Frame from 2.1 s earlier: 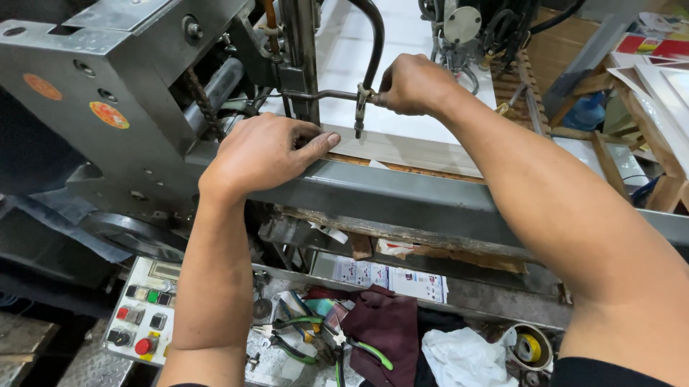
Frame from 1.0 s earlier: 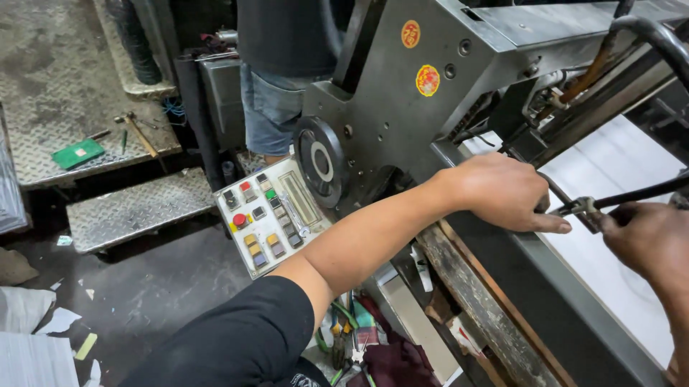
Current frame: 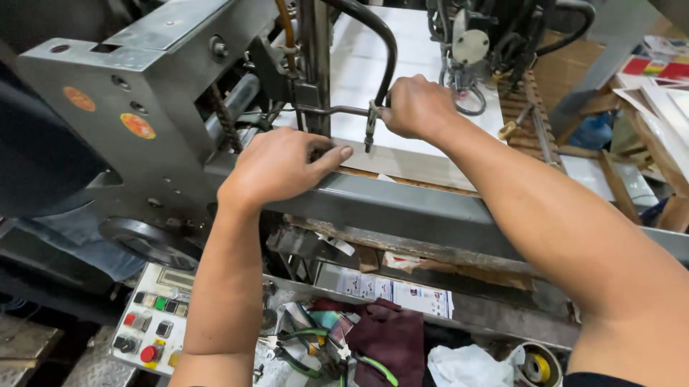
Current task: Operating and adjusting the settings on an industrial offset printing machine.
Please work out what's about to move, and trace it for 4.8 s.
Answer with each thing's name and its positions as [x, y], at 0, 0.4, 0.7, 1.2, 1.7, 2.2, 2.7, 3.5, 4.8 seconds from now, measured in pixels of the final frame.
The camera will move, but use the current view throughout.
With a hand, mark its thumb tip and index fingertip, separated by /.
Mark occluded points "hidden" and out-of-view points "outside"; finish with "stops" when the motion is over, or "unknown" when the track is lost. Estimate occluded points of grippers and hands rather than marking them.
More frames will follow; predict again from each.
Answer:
right hand: [381, 111]/[399, 102] [393, 113]/[401, 110] [381, 114]/[391, 114] [386, 128]/[399, 119] [388, 112]/[396, 110] [378, 113]/[392, 110] [400, 108]/[402, 106] [380, 103]/[382, 123] [388, 123]/[399, 115]

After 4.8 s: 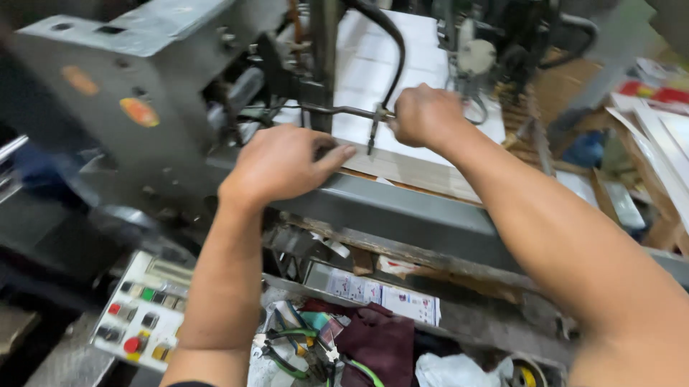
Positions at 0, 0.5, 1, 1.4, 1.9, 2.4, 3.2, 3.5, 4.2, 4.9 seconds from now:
metal air nozzle clamp with thumbscrew: [382, 114] [359, 128] stops
left hand: [353, 153]/[333, 151] [353, 157]/[331, 165] stops
right hand: [394, 125]/[406, 119] [400, 164]/[399, 159] [399, 162]/[391, 155] [400, 163]/[392, 153] [404, 161]/[394, 150] [404, 160]/[394, 150] [404, 161]/[395, 148] [401, 163]/[394, 150] [395, 165]/[401, 156] [405, 162]/[404, 149]

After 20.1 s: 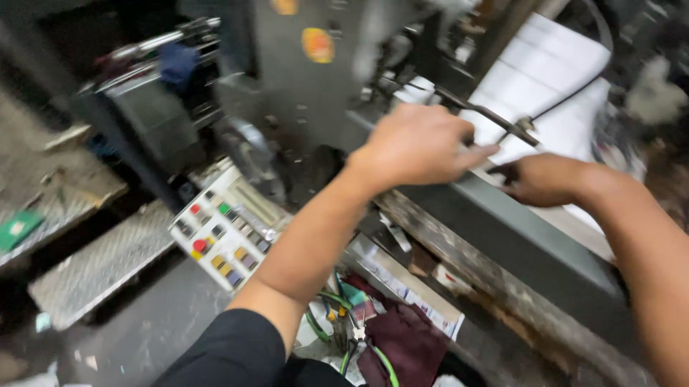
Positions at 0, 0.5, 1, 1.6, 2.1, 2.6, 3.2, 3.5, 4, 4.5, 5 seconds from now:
left hand: [495, 153]/[456, 150] [503, 149]/[479, 140] [497, 144]/[472, 139] [462, 119]/[440, 107] [464, 124]/[436, 118] [467, 125]/[442, 122] [469, 130]/[447, 124] [468, 130]/[446, 123] [467, 128]/[442, 125] stops
right hand: [505, 191]/[498, 179] [490, 202]/[484, 181] [485, 195]/[477, 190] [479, 209]/[463, 197] [489, 215]/[480, 196] [511, 192]/[504, 183] [526, 194]/[524, 188] [507, 198]/[507, 191] [510, 206]/[499, 190] [495, 200]/[489, 189] [495, 203]/[485, 182]

